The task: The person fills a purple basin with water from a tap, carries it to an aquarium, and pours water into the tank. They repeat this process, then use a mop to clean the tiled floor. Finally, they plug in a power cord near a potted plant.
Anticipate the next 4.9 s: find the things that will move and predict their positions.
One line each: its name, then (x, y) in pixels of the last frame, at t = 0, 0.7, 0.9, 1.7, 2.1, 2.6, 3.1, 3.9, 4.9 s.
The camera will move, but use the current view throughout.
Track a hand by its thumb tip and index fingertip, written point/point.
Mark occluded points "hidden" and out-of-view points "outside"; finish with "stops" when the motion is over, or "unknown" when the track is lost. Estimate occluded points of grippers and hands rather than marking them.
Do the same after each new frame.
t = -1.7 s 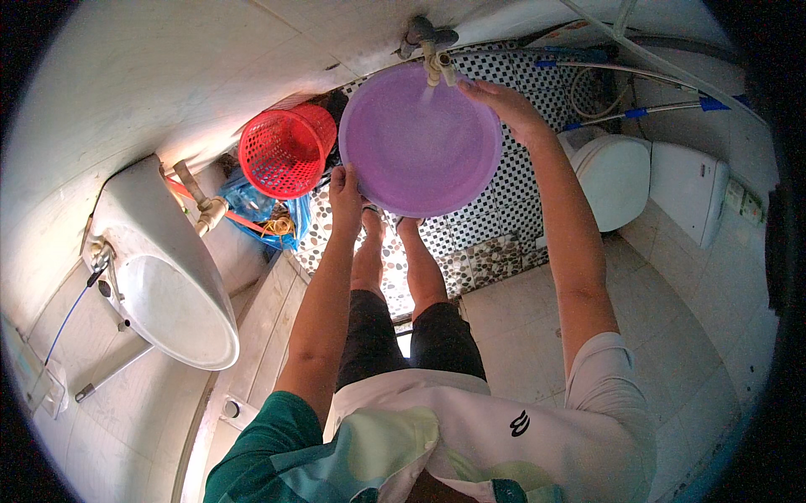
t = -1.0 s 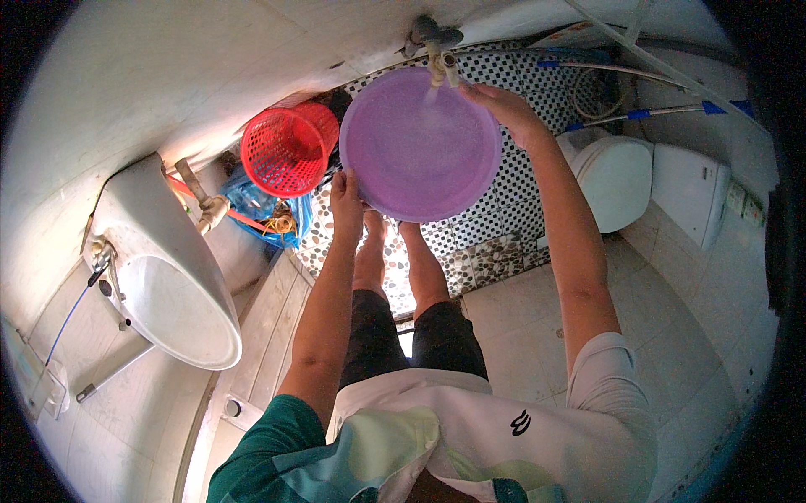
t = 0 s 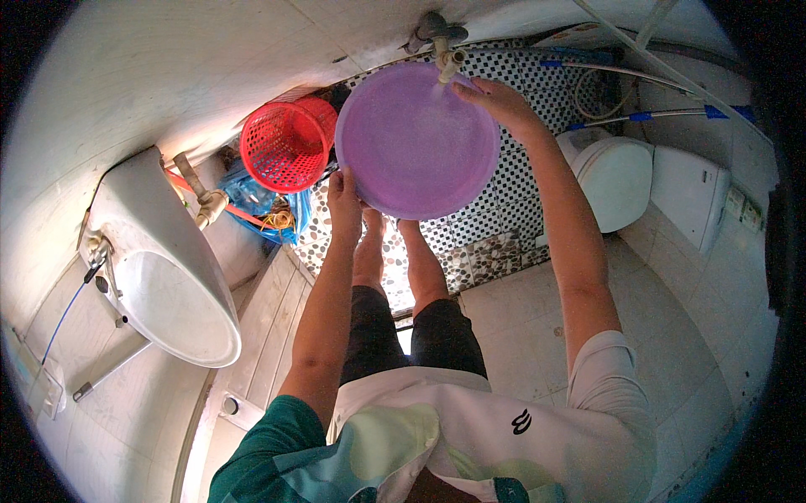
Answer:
purple plastic basin: (418, 141) (418, 141) (417, 144) (412, 140) (419, 144) (439, 192) (471, 339) (413, 470) (431, 489)
left hand: (346, 167)/(355, 174) (348, 175)/(356, 172) (349, 178)/(357, 177) (345, 178)/(352, 176) (346, 167)/(353, 168) (362, 183)/(367, 190) (450, 296)/(446, 283) (454, 459)/(449, 457) (464, 487)/(459, 488)
right hand: (452, 92)/(466, 89) (443, 94)/(458, 87) (433, 80)/(457, 91) (436, 72)/(442, 85) (454, 103)/(464, 101) (504, 179)/(507, 166) (513, 355)/(518, 346) (411, 479)/(415, 476) (410, 494)/(410, 490)

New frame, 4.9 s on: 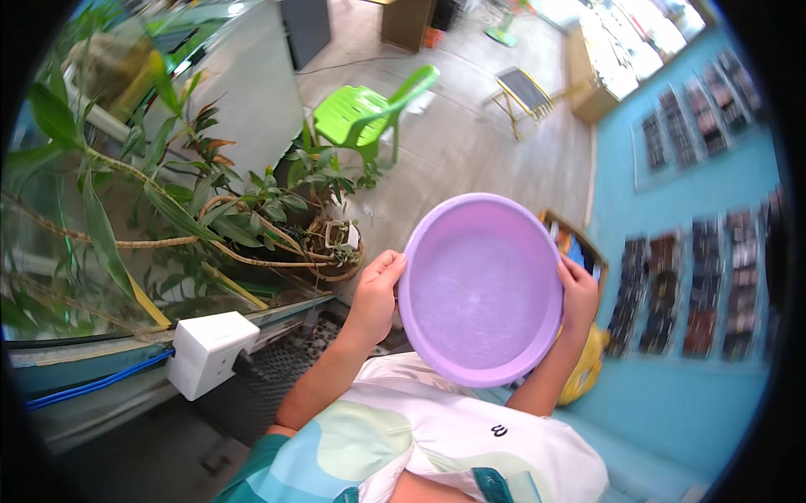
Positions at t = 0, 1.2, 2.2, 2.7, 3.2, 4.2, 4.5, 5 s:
purple plastic basin: (481, 289) outside outside outside outside outside outside outside
left hand: (400, 256)/(409, 269) outside outside outside outside outside outside outside
right hand: (560, 265)/(560, 256) outside outside outside outside unknown

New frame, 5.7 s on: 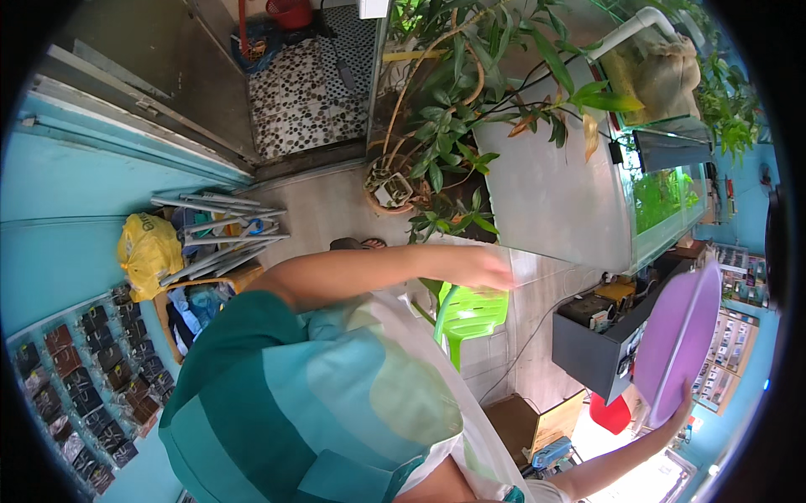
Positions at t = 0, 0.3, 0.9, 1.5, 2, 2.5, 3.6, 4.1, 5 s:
purple plastic basin: (678, 342) (610, 384) (290, 194) (200, 22) outside outside outside hidden hidden
left hand: (508, 290)/(510, 291) (310, 260)/(297, 253) (268, 146)/(272, 174) (201, 71)/(206, 77) outside outside outside outside outside
right hand: (695, 344)/(698, 343) (614, 409)/(608, 403) (387, 232)/(384, 231) (353, 177)/(361, 170) (366, 160)/(367, 166) (340, 101)/(341, 110) (436, 48)/(432, 56) (322, 41)/(314, 45) outside

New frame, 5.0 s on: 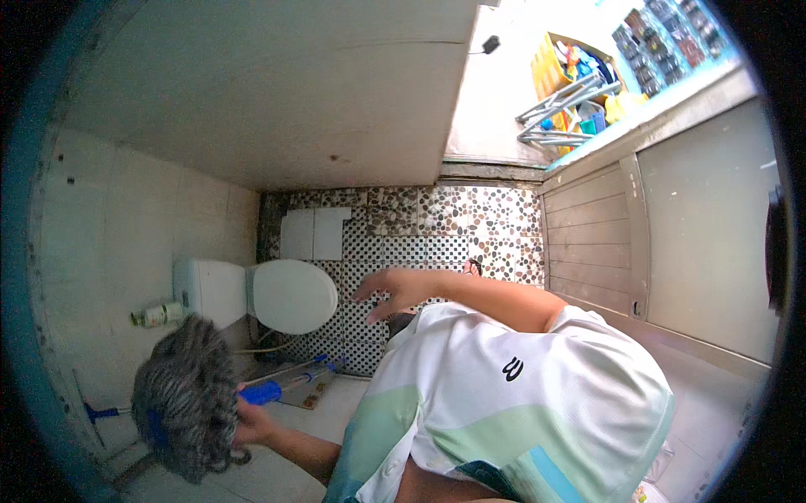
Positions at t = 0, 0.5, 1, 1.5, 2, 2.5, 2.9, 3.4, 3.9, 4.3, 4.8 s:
gray string mop with blue and metal handle: (280, 389) (486, 197) (475, 187) (527, 114) (542, 59) (533, 41) (542, 41) outside (541, 36) (511, 20) outside
left hand: (226, 395)/(211, 392) (515, 196)/(500, 175) (486, 231)/(479, 232) (559, 94)/(547, 94) outside outside outside outside outside/(583, 5) outside outside
right hand: (374, 322)/(358, 300) (460, 253)/(447, 233) (527, 132)/(524, 133) (505, 115)/(506, 119) (500, 109)/(493, 119) (508, 89)/(502, 99) (508, 80)/(502, 91) (505, 85)/(506, 77) (507, 82)/(509, 86) (491, 50)/(495, 54) (489, 31)/(491, 33)

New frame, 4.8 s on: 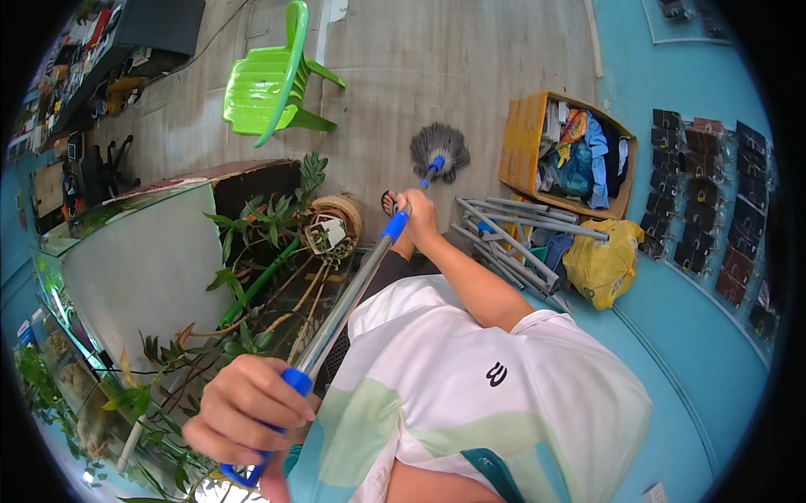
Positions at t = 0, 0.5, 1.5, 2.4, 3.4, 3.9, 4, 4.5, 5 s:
gray string mop with blue and metal handle: (389, 236) (390, 83) outside outside outside outside outside (473, 15) (513, 61)
green plastic chair: (275, 91) (275, 91) (275, 91) (275, 91) (263, 88) (276, 43) (278, 39) (301, 44) (324, 58)
left hand: (279, 491)/(269, 444) (365, 277)/(351, 285) unknown
right hand: (400, 200)/(405, 200) (385, 82)/(389, 84) (431, 43)/(441, 48) (405, 46)/(408, 44) (271, 52)/(266, 53) (234, 2)/(233, 7) (223, 7)/(225, 8) (269, 18)/(262, 22) (316, 44)/(309, 46)

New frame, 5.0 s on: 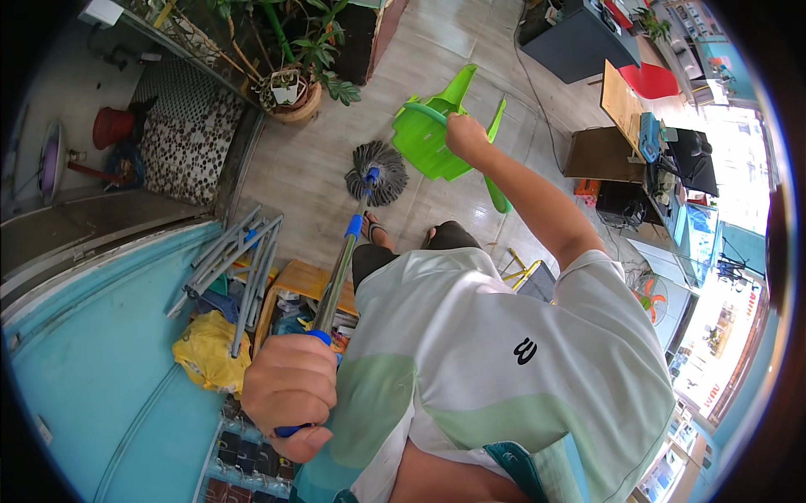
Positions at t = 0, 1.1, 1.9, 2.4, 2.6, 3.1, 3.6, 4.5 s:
gray string mop with blue and metal handle: (353, 230) (493, 282) (433, 249) (386, 230) (350, 257) (364, 266) (408, 229) (427, 146)
green plastic chair: (443, 138) (528, 200) (560, 245) stops
left hand: (334, 436)/(321, 412) (414, 429)/(404, 418) (286, 413)/(298, 395) (234, 416)/(235, 379) (267, 438)/(264, 439) (337, 414)/(335, 430) (393, 364)/(385, 386) (435, 259)/(416, 266)
right hand: (453, 134)/(455, 128) (601, 242)/(599, 239) (582, 288)/(575, 280) (404, 250)/(411, 212) (335, 252)/(330, 234) (367, 254)/(365, 247) (408, 213)/(408, 211) (413, 145)/(417, 132)

